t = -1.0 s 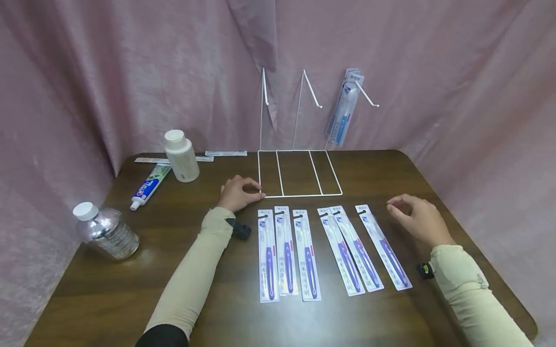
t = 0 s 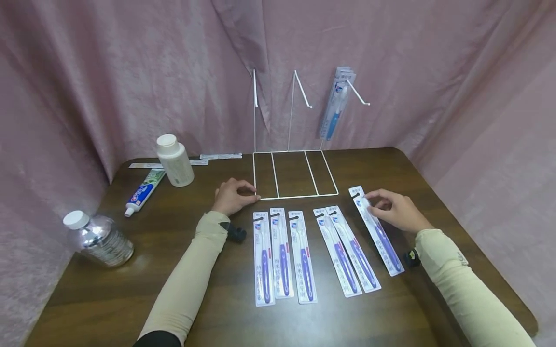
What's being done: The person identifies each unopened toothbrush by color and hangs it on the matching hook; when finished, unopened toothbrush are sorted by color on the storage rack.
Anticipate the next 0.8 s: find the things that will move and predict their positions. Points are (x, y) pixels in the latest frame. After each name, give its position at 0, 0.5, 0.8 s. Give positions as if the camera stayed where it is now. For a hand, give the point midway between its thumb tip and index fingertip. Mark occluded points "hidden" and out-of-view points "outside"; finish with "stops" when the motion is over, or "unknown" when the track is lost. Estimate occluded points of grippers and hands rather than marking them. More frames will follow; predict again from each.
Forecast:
packaged purple toothbrush: (376, 230) (319, 154) (304, 148)
right hand: (362, 203) (322, 130) (307, 121)

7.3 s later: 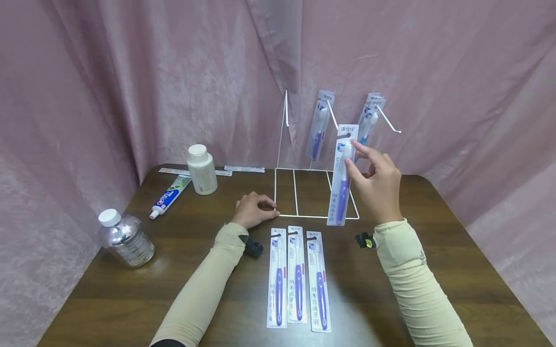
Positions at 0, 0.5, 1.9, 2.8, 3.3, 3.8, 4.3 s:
packaged purple toothbrush: (342, 175) (328, 164) (320, 132) stops
packaged purple toothbrush: (319, 281) (319, 281) (319, 281) (321, 277) (337, 205) (343, 170) (322, 145)
right hand: (346, 153) (332, 141) (320, 236) (315, 242) (336, 179) (341, 144) (328, 130)

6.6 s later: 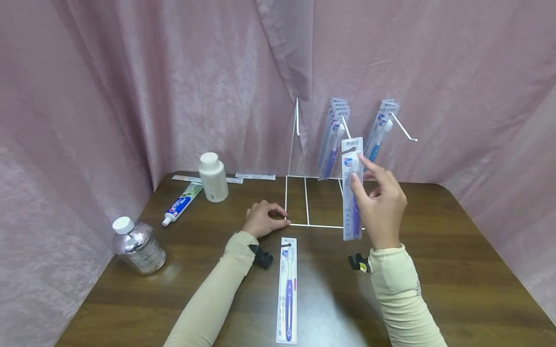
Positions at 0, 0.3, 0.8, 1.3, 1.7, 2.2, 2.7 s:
packaged purple toothbrush: (353, 189) (350, 178) (340, 162) (338, 151) stops
packaged purple toothbrush: (288, 290) (288, 290) (288, 290) (288, 290) (288, 290) (288, 289) (315, 247)
right hand: (354, 167) (351, 154) (342, 144) (331, 166) (290, 241) (288, 253) (312, 216)

